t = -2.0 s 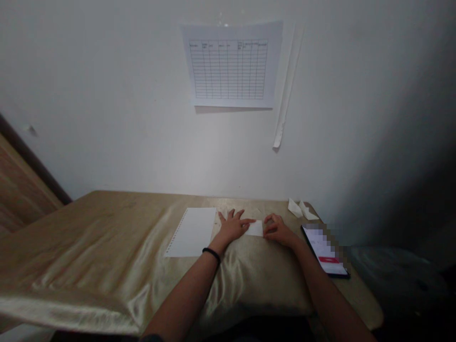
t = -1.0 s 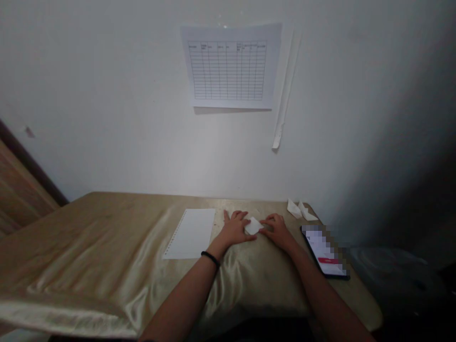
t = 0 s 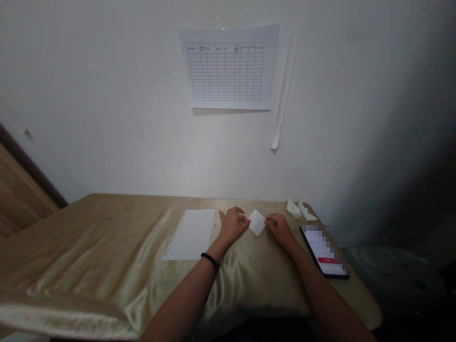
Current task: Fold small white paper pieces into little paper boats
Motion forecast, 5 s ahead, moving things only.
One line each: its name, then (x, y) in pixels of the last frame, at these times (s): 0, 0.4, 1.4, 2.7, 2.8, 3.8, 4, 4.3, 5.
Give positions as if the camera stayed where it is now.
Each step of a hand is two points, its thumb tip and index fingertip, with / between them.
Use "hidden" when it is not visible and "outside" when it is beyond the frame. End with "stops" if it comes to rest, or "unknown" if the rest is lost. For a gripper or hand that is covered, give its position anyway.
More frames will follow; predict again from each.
left hand: (248, 221)/(246, 226) (249, 228)/(249, 224) (254, 232)/(255, 227) (254, 232)/(255, 226) (253, 231)/(255, 226) (252, 229)/(248, 219) stops
right hand: (266, 222)/(265, 221) (264, 228)/(262, 223) (264, 225)/(262, 226) (265, 223)/(265, 223) (265, 224)/(264, 222) (265, 232)/(266, 234) (265, 233)/(266, 234) (264, 230)/(265, 232) (266, 221)/(265, 221)

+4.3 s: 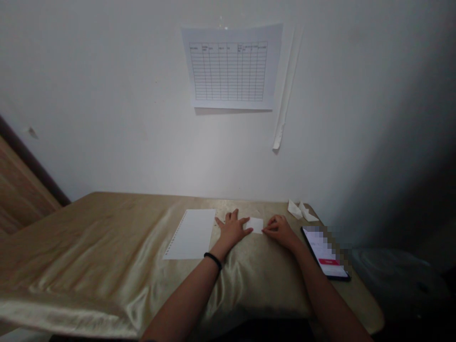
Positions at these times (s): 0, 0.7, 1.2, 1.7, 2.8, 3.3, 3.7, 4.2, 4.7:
right hand: (265, 230)/(266, 232) (267, 221)/(266, 222) (266, 223)/(265, 223) (267, 226)/(264, 222) (263, 233)/(261, 227) (261, 226)/(260, 226) (258, 223)/(256, 222) (260, 229)/(258, 228) (259, 228)/(258, 226)

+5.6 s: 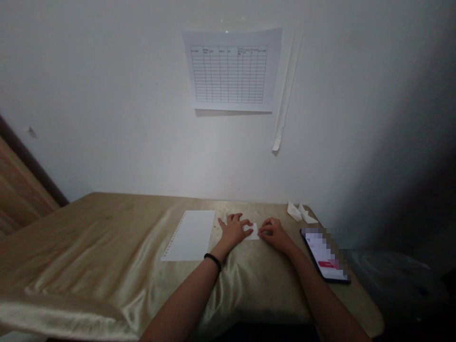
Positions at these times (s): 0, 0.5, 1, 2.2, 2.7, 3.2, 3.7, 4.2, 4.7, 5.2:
right hand: (260, 235)/(259, 234) (259, 239)/(257, 236) (262, 229)/(259, 227) (259, 237)/(259, 236) (262, 227)/(260, 227) (262, 229)/(260, 229) (257, 242)/(257, 241) (260, 235)/(259, 234) (256, 244)/(256, 243) (256, 244)/(256, 242)

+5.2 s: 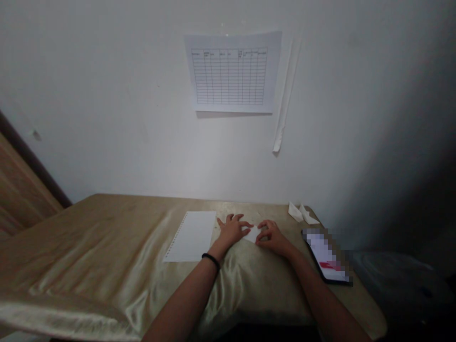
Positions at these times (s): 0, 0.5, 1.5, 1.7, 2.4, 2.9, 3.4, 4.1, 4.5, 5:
right hand: (257, 244)/(257, 243) (255, 241)/(253, 232) (260, 234)/(258, 227) (255, 241)/(255, 231) (261, 234)/(258, 231) (260, 232)/(259, 233) (262, 226)/(261, 229) (258, 231)/(256, 230) stops

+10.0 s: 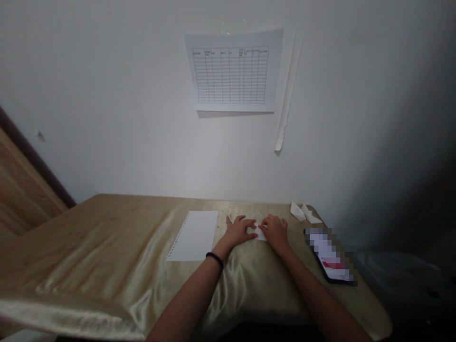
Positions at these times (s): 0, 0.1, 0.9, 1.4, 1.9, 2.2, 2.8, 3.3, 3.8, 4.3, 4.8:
right hand: (261, 225)/(262, 226) (261, 225)/(262, 226) (262, 226)/(264, 225) (267, 224)/(267, 227) (262, 234)/(262, 237) (264, 232)/(266, 236) (275, 227)/(277, 232) (268, 228)/(270, 226) (267, 228)/(271, 226) (264, 229)/(264, 228) (263, 228)/(263, 229)

